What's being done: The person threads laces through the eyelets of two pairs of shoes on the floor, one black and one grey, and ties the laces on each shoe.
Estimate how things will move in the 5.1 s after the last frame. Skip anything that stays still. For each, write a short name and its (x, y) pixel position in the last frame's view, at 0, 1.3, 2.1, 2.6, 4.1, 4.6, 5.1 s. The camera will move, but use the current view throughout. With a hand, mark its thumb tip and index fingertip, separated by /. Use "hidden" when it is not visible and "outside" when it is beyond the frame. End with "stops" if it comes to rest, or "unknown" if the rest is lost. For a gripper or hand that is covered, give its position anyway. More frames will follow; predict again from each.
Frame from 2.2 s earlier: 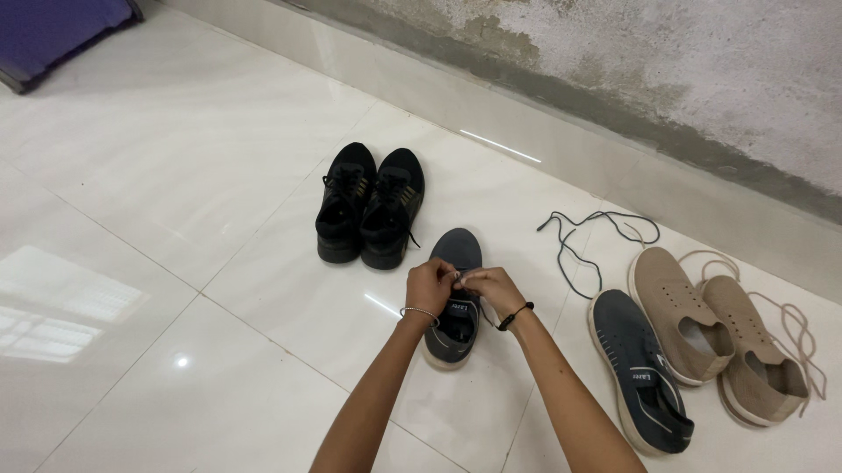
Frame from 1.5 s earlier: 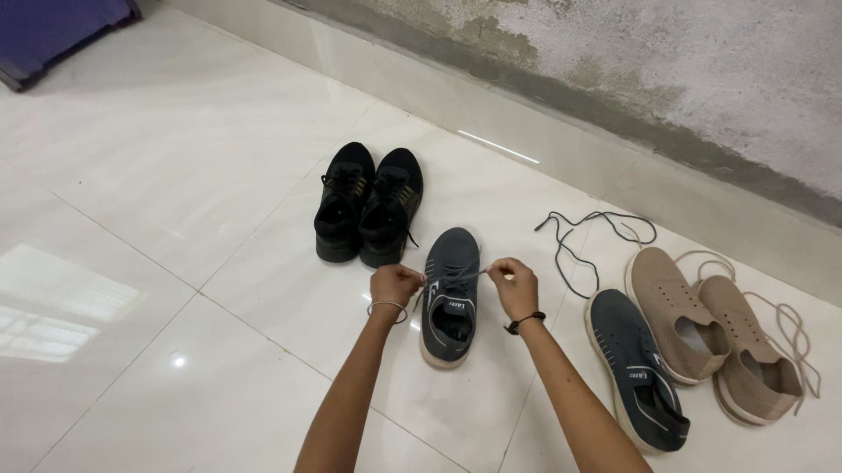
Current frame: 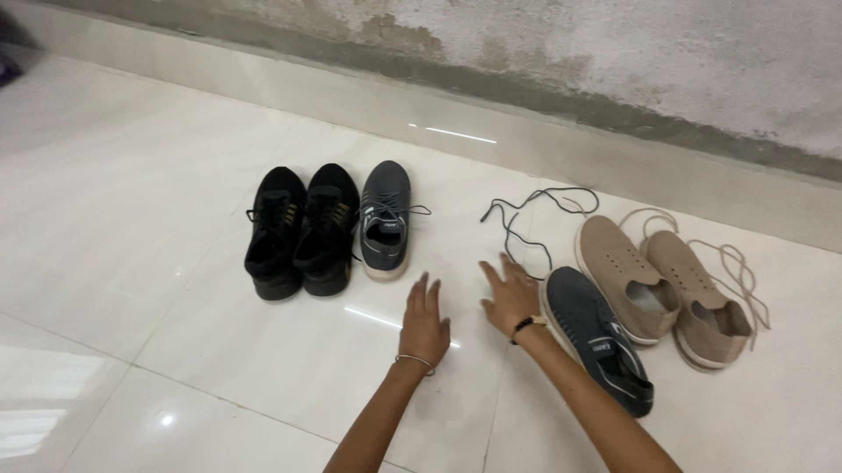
grey sneaker: (596, 340) (449, 314) (451, 327) (453, 332) (449, 331) (446, 334) (450, 328)
dark grey shoelace: (521, 213) (524, 254) (518, 242) (509, 241) (507, 238) (507, 237) (493, 238)
left hand: (446, 323)/(435, 285) (465, 337)/(457, 331) (454, 333)/(450, 326) (448, 312)/(445, 299) (448, 313)/(444, 307) (437, 291)/(432, 299) (359, 236)/(364, 239)
right hand: (485, 303)/(485, 260) (555, 315)/(556, 301) (508, 274)/(506, 270) (462, 295)/(463, 293) (453, 292)/(463, 289) (449, 293)/(454, 281) (450, 337)/(450, 318)

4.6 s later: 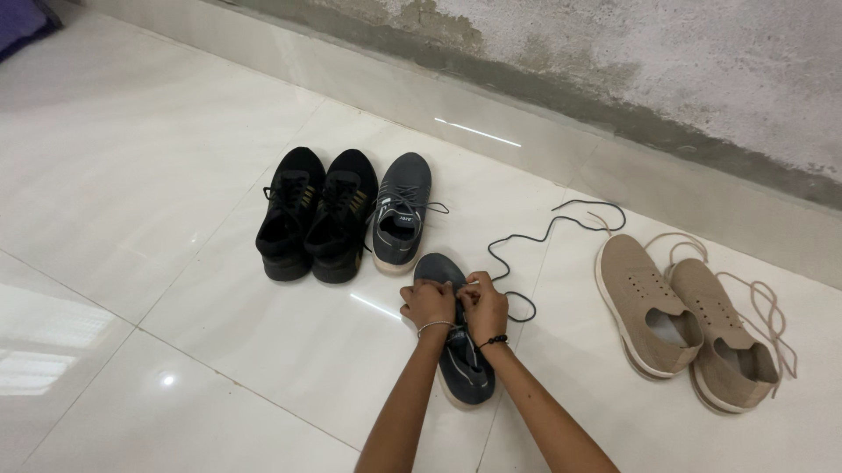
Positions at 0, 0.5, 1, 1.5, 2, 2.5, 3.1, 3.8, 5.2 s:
grey sneaker: (455, 330) (459, 329) (458, 332) (458, 332) (460, 330) (460, 327) (461, 331) (455, 330) (476, 333)
dark grey shoelace: (529, 238) (514, 239) (522, 239) (518, 239) (513, 238) (510, 235) (510, 238) (510, 239) (440, 300)
left hand: (450, 287)/(444, 293) (376, 222)/(381, 225) (454, 284)/(430, 268) (445, 313)/(428, 292) (444, 312)/(426, 294) (437, 305)/(428, 302) (432, 303)/(427, 302) (424, 307)/(426, 290) (109, 270)/(115, 257)
right hand: (462, 289)/(469, 278) (459, 336)/(461, 316) (485, 257)/(475, 252) (456, 288)/(454, 288) (451, 289)/(448, 290) (444, 291)/(444, 289) (449, 293)/(444, 295) (450, 295)/(441, 280) (462, 349)/(463, 332)

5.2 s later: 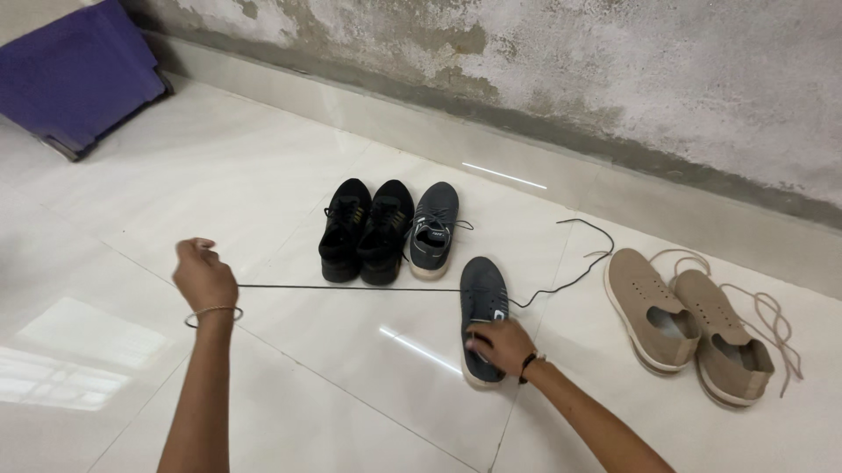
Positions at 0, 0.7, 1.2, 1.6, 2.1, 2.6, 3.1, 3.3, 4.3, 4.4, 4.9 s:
grey sneaker: (484, 319) (474, 340) (474, 340) (474, 340) (474, 340) (455, 329) (468, 375) stops
dark grey shoelace: (454, 290) (515, 277) (499, 252) (481, 262) (484, 278) (472, 279) (460, 273) (471, 253) (485, 244) (487, 243) (492, 248)
left hand: (214, 254)/(218, 245) (411, 97)/(428, 98) (505, 85)/(514, 94) (468, 103)/(474, 103) (417, 315)/(416, 304) (422, 299)/(420, 306) (395, 158)/(406, 115) (421, 74)/outside (501, 64)/outside (490, 51)/outside (510, 80)/(514, 73)
right hand: (474, 337)/(475, 324) (547, 175)/(543, 182) (534, 103)/(530, 104) (514, 111)/(518, 114) (472, 298)/(471, 289) (438, 358)/(439, 326) (482, 184)/(470, 186) (497, 113)/(488, 111) (508, 71)/(498, 68) (512, 75)/(504, 69) (520, 69)/(517, 66)

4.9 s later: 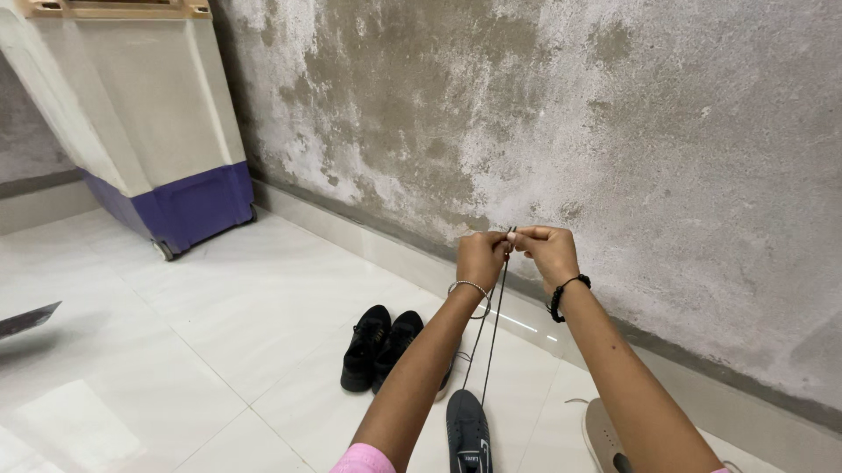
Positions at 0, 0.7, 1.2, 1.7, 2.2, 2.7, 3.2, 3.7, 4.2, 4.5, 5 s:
grey sneaker: (468, 439) (468, 439) (480, 443) (481, 444) (482, 437) (480, 433) (478, 429) (478, 417) (479, 412) stops
dark grey shoelace: (492, 342) (499, 402) (418, 423) (416, 423) (421, 418) (422, 416) (422, 413) (441, 412) (406, 424) (423, 407) (417, 401)
left hand: (507, 242)/(510, 239) (357, 257)/(366, 257) (471, 439)/(460, 430) (471, 442)/(458, 429) (472, 437)/(465, 419) (470, 426)/(469, 415) (473, 419)/(468, 413) (411, 397)/(410, 400) (272, 456)/(264, 460) (400, 411)/(405, 411) (360, 362)/(361, 354)
right hand: (513, 237)/(512, 235) (611, 272)/(607, 265) (486, 419)/(485, 417) (478, 426)/(477, 426) (478, 418)/(477, 415) (482, 416)/(479, 411) (477, 409)/(484, 399) (455, 468)/(454, 441) (464, 456)/(459, 433) (465, 454)/(460, 431) (461, 448)/(461, 428)

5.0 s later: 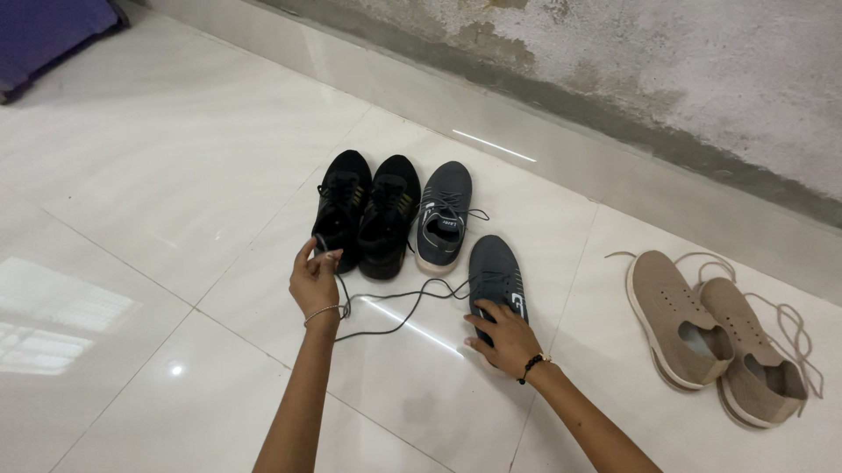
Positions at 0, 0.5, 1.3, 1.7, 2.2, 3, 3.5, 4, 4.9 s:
grey sneaker: (497, 298) (502, 305) (502, 305) (502, 305) (503, 308) (506, 311) (508, 318) stops
dark grey shoelace: (414, 294) (423, 303) (418, 303) (418, 303) (416, 305) (416, 309) (416, 316) stops
left hand: (330, 255)/(329, 244) (502, 280)/(502, 279) (503, 276)/(500, 275) (505, 278)/(503, 276) (498, 284)/(502, 278) (502, 281)/(502, 280) (499, 286)/(502, 283) (499, 285)/(499, 282) (508, 289)/(505, 285)
right hand: (473, 339)/(472, 316) (518, 298)/(524, 280) (515, 298)/(520, 281) (516, 299)/(520, 280) (515, 297)/(518, 277) (516, 292)/(516, 281) stops

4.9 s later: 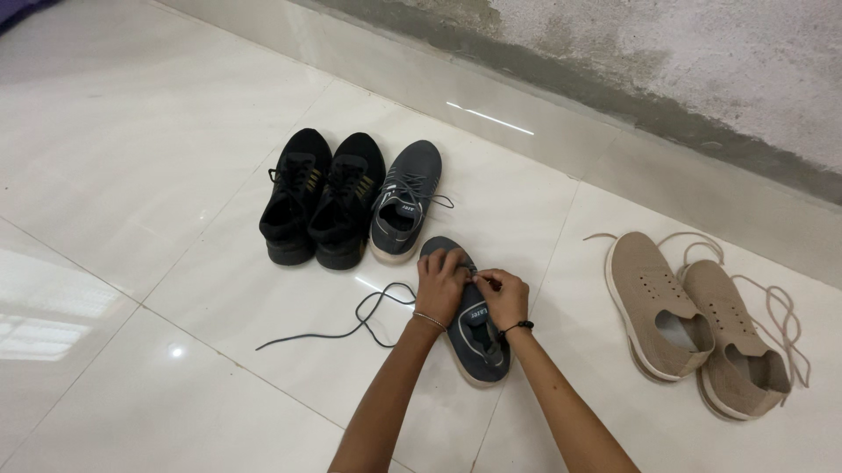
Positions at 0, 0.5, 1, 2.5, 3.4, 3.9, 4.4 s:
grey sneaker: (468, 311) (466, 308) (467, 314) (462, 301) (455, 296) stops
dark grey shoelace: (370, 309) (370, 308) (369, 313) (494, 275) (532, 269) (489, 280) (490, 282)
left hand: (467, 278)/(465, 274) (460, 273)/(463, 270) (468, 279)/(467, 278) (456, 317)/(439, 271) (423, 308)/(423, 269) (425, 282)/(418, 275) (437, 309)/(431, 276)
right hand: (477, 280)/(478, 275) (474, 289)/(474, 271) (479, 280)/(477, 275) (596, 315)/(592, 314) (788, 314)/(778, 294) (529, 282)/(536, 266) (511, 262)/(501, 257)

